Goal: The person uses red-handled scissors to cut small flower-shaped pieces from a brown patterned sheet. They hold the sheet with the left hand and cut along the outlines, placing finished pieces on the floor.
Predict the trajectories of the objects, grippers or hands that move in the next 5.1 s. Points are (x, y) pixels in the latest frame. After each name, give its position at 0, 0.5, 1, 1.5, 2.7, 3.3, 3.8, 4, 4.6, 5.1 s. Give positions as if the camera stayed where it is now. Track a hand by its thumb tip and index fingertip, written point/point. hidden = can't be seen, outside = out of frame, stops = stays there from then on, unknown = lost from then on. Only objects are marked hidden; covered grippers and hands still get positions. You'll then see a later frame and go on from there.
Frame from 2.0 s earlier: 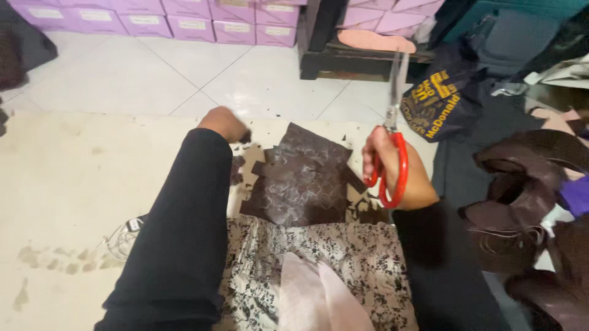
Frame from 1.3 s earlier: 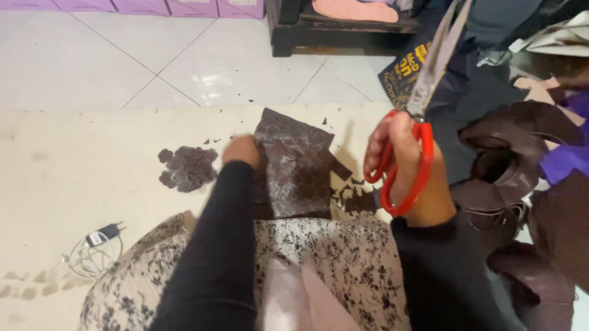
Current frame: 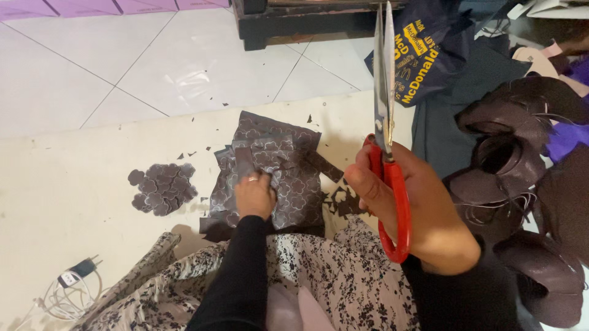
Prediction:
red-handled scissors: (387, 154) (371, 159) (339, 111) (341, 77) (310, 121) (315, 124) (316, 126) (318, 126) (314, 133) (307, 136)
small brown patterned leather piece: (265, 171) (271, 180) (284, 147) (289, 100) (257, 61) (263, 67) (263, 66) (266, 66) (254, 74) (246, 76)
left hand: (273, 184)/(265, 167) (277, 191)/(268, 175) (285, 144)/(288, 134) (278, 106)/(286, 90) (274, 73)/(275, 69) (281, 76)/(280, 72) (279, 75)/(278, 70) (281, 75)/(280, 72) (268, 77)/(266, 74) (256, 83)/(250, 82)
right hand: (351, 168)/(356, 180) (338, 180)/(352, 192) (315, 129)/(326, 144) (306, 97)/(318, 95) (304, 132)/(298, 150) (305, 136)/(304, 157) (309, 133)/(311, 158) (311, 135)/(313, 157) (305, 141)/(312, 164) (294, 148)/(305, 167)

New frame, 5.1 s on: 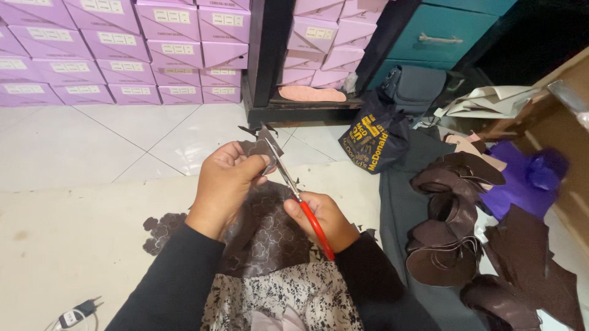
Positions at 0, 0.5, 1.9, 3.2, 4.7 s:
small brown patterned leather piece: (261, 152) (268, 157) (276, 158) (266, 158) (266, 162)
left hand: (265, 157)/(261, 157) (275, 165)/(273, 161) (280, 164)/(280, 160) (272, 162)/(272, 160) (273, 168)/(274, 171)
right hand: (288, 203)/(295, 220) (291, 200)/(293, 217) (296, 192)/(296, 214) (288, 197)/(296, 218) (289, 195)/(291, 215)

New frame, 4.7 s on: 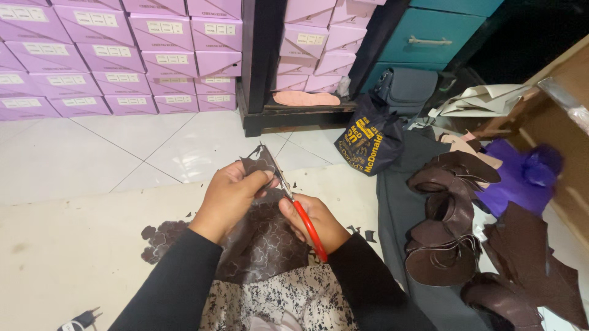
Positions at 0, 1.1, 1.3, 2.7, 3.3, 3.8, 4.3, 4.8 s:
small brown patterned leather piece: (260, 167) (257, 162) (257, 165) (268, 158) (263, 157) stops
left hand: (268, 174)/(269, 176) (265, 166)/(271, 168) (264, 167)/(269, 169) (272, 165)/(279, 168) (266, 168)/(273, 169) stops

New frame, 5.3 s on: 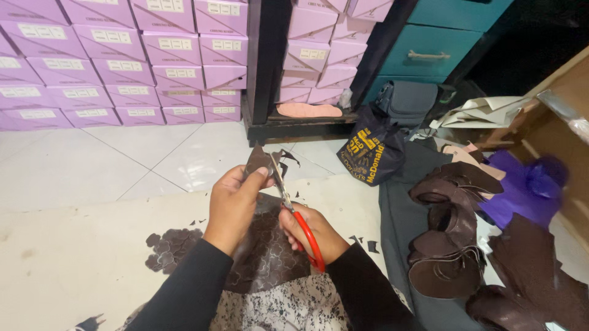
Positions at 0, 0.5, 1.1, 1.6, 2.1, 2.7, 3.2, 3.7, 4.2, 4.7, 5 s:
red-handled scissors: (288, 204) (288, 207) (290, 205) (296, 205) (292, 208) (294, 209) (305, 209) (299, 210) (291, 211) stops
small brown patterned leather piece: (261, 163) (263, 165) (264, 164) (266, 165) (266, 169) (268, 171) (278, 172) (275, 177) (269, 181) (271, 177) (270, 176)
left hand: (262, 171)/(269, 172) (265, 173)/(270, 175) (265, 172)/(271, 173) (267, 171)/(274, 173) (266, 176)/(273, 177) (267, 177)/(273, 183) (277, 176)/(280, 181) (278, 180)/(278, 179) (269, 182)/(272, 182) (274, 182)/(276, 182) (270, 180)/(273, 177)
right hand: (284, 210)/(285, 228) (282, 211)/(287, 230) (285, 209)/(290, 230) (292, 212)/(297, 230) (287, 214)/(291, 231) (291, 217)/(298, 234) (303, 211)/(306, 232) (295, 215)/(293, 232) (287, 217)/(288, 234) (291, 215)/(295, 235) (287, 214)/(295, 232)

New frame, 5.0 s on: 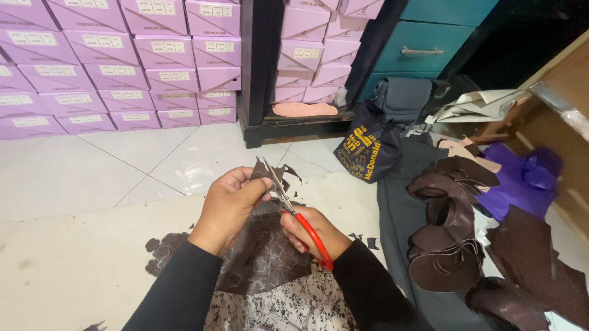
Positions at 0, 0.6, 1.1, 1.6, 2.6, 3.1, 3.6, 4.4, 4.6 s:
right hand: (285, 214)/(293, 232) (282, 210)/(284, 229) stops

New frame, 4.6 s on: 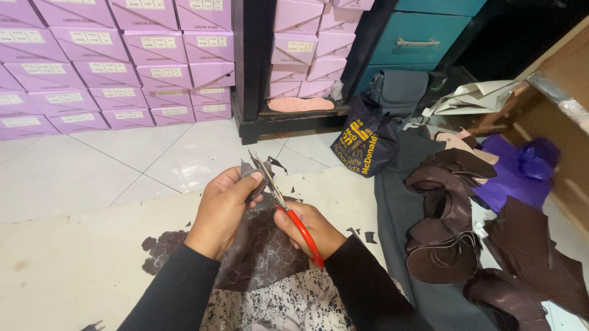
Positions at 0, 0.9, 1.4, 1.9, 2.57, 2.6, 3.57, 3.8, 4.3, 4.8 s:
red-handled scissors: (283, 204) (284, 208) (286, 207) (286, 207) (284, 206) (285, 206) (289, 209) (290, 205) (298, 204) (302, 204)
small brown patterned leather piece: (254, 177) (252, 176) (253, 171) (254, 175) (242, 171) (241, 170) (260, 177) (264, 175) (271, 172) (269, 171)
left hand: (257, 174)/(264, 177) (255, 179)/(258, 182) (256, 173)/(261, 173) (257, 178)/(263, 178) (252, 177)/(250, 174) (251, 176)/(250, 175) (264, 181)/(268, 186) (270, 180)/(273, 188) (274, 176)/(278, 184) (276, 176)/(279, 182)
right hand: (277, 211)/(277, 227) (276, 217)/(286, 233) (276, 213)/(281, 229) (278, 213)/(288, 232) (280, 214)/(287, 232) (279, 215)/(287, 233) (284, 218)/(287, 232) (289, 214)/(289, 230) (298, 207)/(300, 231) (300, 209)/(306, 230)

